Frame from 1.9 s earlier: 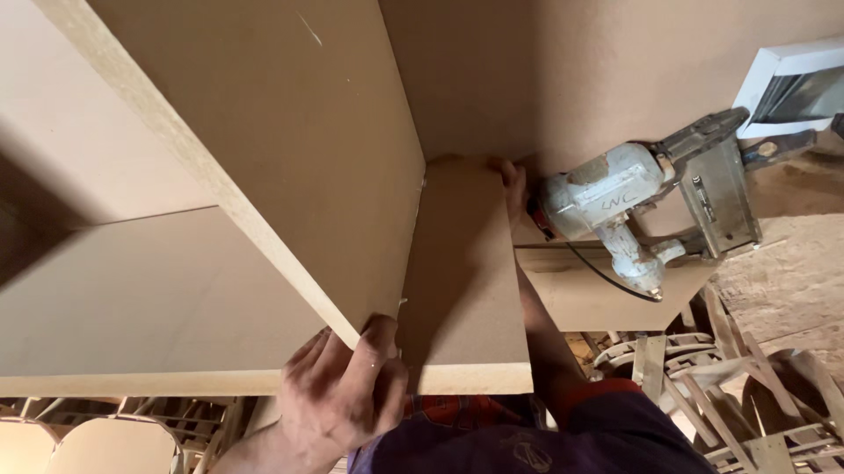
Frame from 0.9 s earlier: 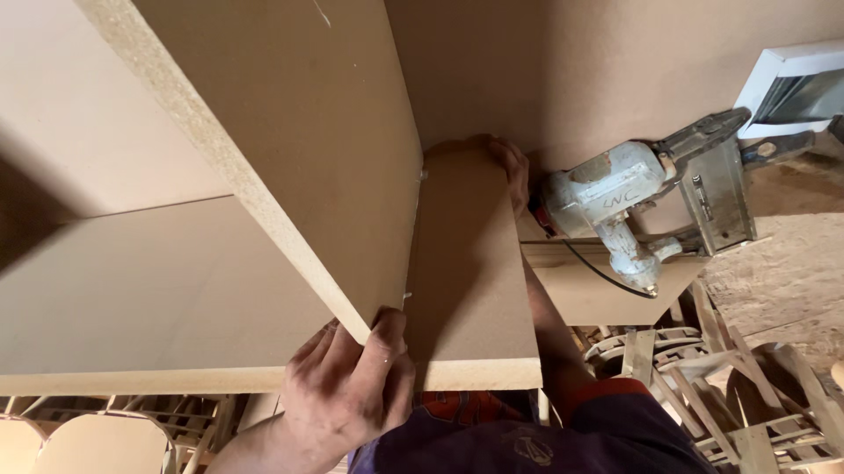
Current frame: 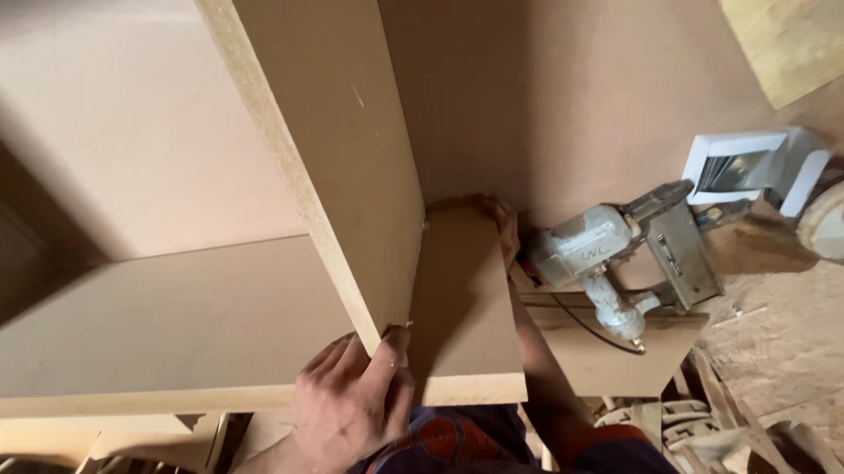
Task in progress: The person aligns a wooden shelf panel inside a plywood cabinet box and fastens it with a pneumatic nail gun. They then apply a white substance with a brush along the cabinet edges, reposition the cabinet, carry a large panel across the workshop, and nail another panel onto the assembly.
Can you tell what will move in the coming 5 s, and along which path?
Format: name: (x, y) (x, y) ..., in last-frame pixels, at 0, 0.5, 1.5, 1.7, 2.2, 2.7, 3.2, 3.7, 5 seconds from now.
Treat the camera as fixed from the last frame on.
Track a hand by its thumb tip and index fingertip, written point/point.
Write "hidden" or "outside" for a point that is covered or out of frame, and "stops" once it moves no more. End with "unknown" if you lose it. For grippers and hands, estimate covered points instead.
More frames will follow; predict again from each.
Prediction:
wooden shelf panel: (340, 158) (325, 143) (314, 180) (307, 178) (303, 178) (290, 180) (282, 174) (275, 163) (302, 205)
left hand: (397, 366)/(401, 325) (387, 377)/(390, 335) (370, 380)/(373, 333) (365, 378)/(369, 328) (375, 382)/(380, 338) (358, 373)/(362, 335) (366, 370)/(373, 334) (363, 367)/(371, 335) (361, 444)/(360, 398)
right hand: (462, 217)/(464, 198) (459, 217)/(460, 196) (463, 217)/(456, 194) (464, 218)/(456, 195) (494, 248)/(484, 218) (435, 195)/(404, 165) (483, 180)/(464, 166) (444, 266)/(443, 251) (410, 291)/(407, 273)

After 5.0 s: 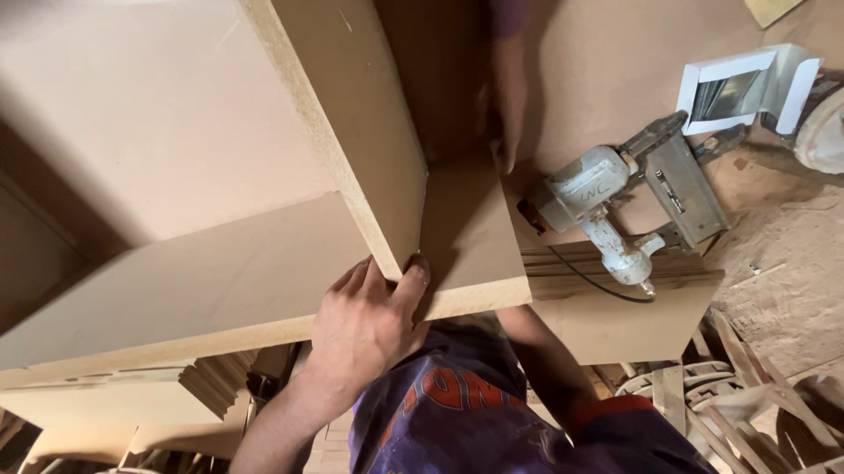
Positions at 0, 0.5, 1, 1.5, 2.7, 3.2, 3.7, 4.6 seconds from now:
wooden shelf panel: (363, 118) (349, 116) (337, 105) (327, 106) (372, 130) (366, 105) (368, 133) (348, 122)
left hand: (419, 310)/(417, 268) (413, 297)/(413, 252) (417, 273)/(417, 230) (413, 262)/(420, 223) (436, 315)/(437, 232) (412, 299)/(415, 233) (395, 283)/(414, 246) (390, 294)/(398, 253)
right hand: (442, 213)/(439, 198) (488, 145)/(472, 119) (444, 135)/(415, 115) (459, 148)/(426, 128) (506, 308)/(554, 235) (505, 258)/(525, 209) (413, 283)/(503, 227) (426, 326)/(513, 236)

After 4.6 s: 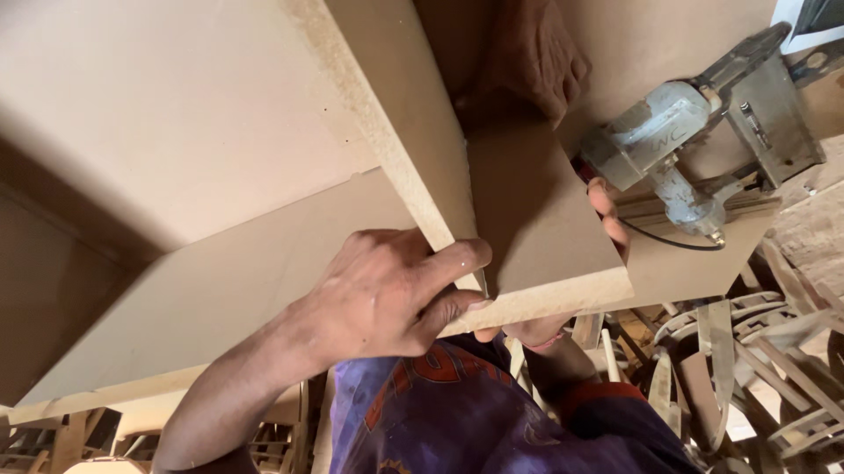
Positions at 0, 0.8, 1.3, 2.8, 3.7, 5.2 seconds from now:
pale blue pneumatic nail gun: (677, 142) (677, 142) (677, 142) (465, 248) (419, 228) (489, 250)
wooden shelf panel: (402, 105) (423, 125) (435, 169) (416, 276) (397, 263) (396, 243)
left hand: (475, 309)/(479, 260) (495, 365)/(508, 246) (478, 364)/(484, 276) (453, 381)/(464, 388) (430, 364)/(459, 369) (435, 374)/(454, 340)
right hand: (521, 341)/(617, 225) (520, 297)/(617, 228) (508, 319)/(614, 260) (460, 323)/(461, 295) (423, 292)/(420, 270) (473, 290)/(469, 290)

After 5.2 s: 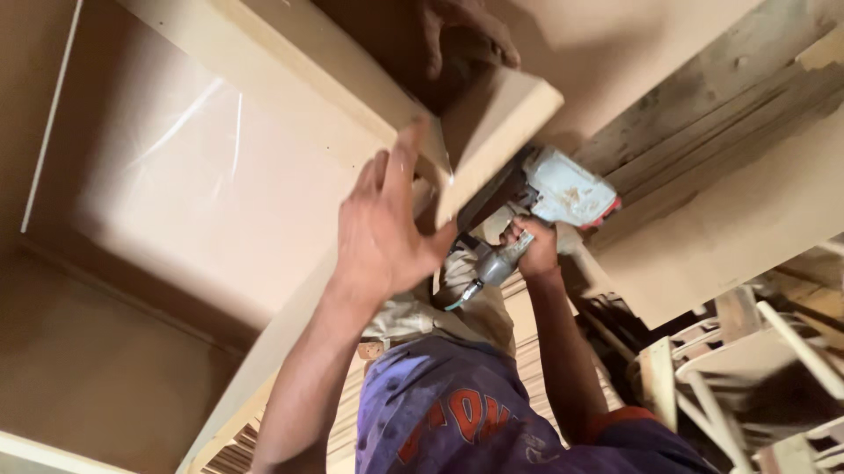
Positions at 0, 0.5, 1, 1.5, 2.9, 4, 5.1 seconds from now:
pale blue pneumatic nail gun: (541, 198) (628, 172) (637, 153) (637, 148) (655, 129) (655, 125) (649, 125)
wooden shelf panel: (316, 59) (338, 67) (318, 59) (340, 61) (351, 66) (349, 60) (346, 55)
left hand: (439, 224)/(411, 121) (482, 252)/(459, 149) (464, 231)/(448, 157) (581, 191)/(520, 98) (508, 195)/(462, 150) (534, 212)/(457, 132) (494, 196)/(455, 121)
right hand: (523, 221)/(520, 225) (549, 209)/(547, 213) (566, 209)/(563, 214) (559, 203)/(557, 207) (576, 196)/(574, 201) (577, 197)/(575, 202) (570, 195)/(568, 200)

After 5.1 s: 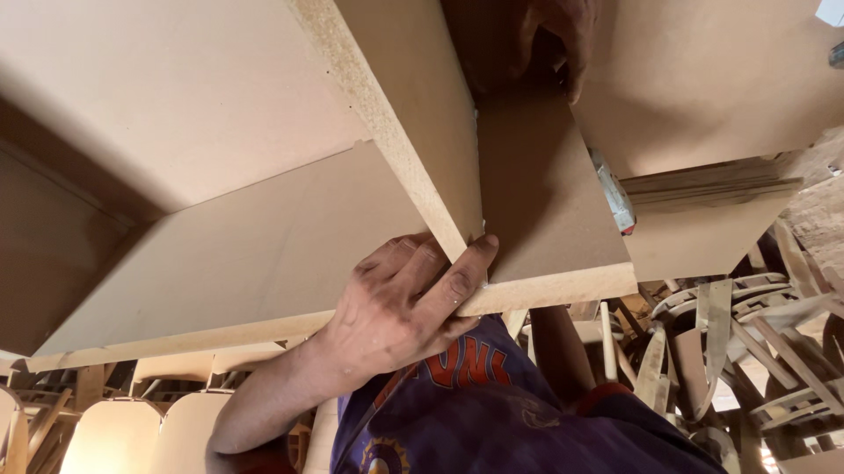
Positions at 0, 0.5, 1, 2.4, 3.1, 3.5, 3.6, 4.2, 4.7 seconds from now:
pale blue pneumatic nail gun: (613, 194) (609, 190) (506, 214) (446, 224) (447, 208) (446, 209) (443, 203) stops
wooden shelf panel: (411, 99) (416, 98) (433, 183) (387, 253) (441, 321) stops
left hand: (483, 298)/(488, 240) (468, 280)/(478, 236) (454, 232)/(457, 191) (439, 215)/(419, 160) (428, 232)/(461, 235) (420, 234)/(456, 237) (419, 233)/(456, 237) (418, 246)/(453, 249) (415, 252)/(452, 253)
right hand: (524, 210)/(520, 212) (519, 203)/(514, 205) (473, 235)/(477, 218) (410, 246)/(421, 225) (418, 227)/(422, 212) (415, 227)/(422, 209) (413, 225)/(420, 203) (416, 219)/(422, 200) (421, 217)/(429, 190)

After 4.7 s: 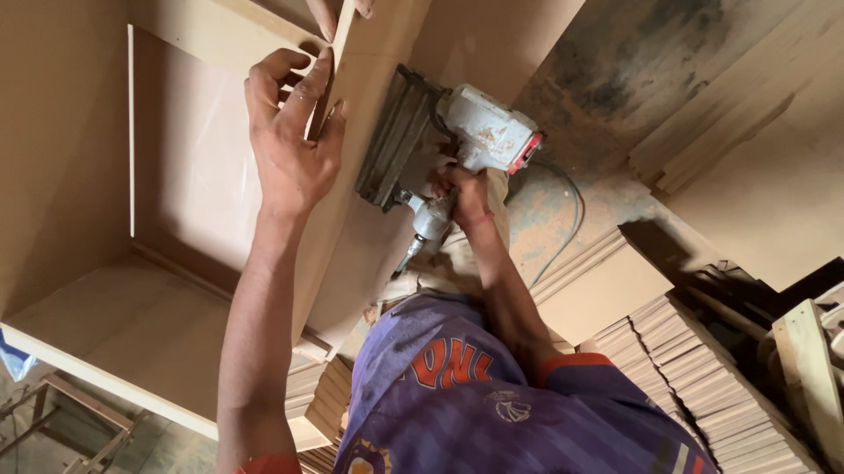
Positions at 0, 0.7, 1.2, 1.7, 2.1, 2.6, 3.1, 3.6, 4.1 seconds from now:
pale blue pneumatic nail gun: (448, 142) (465, 140) (709, 31) outside outside outside outside stops
left hand: (342, 112)/(328, 54) (350, 104)/(337, 54) (356, 78)/(313, 51) (356, 130)/(336, 130) (318, 151)/(297, 157) (312, 148)/(299, 145) (196, 25)/(176, 37) outside/(152, 21) (209, 16)/(166, 17)
right hand: (445, 172)/(438, 145) (460, 171)/(458, 152) (689, 77)/outside outside outside outside outside outside outside

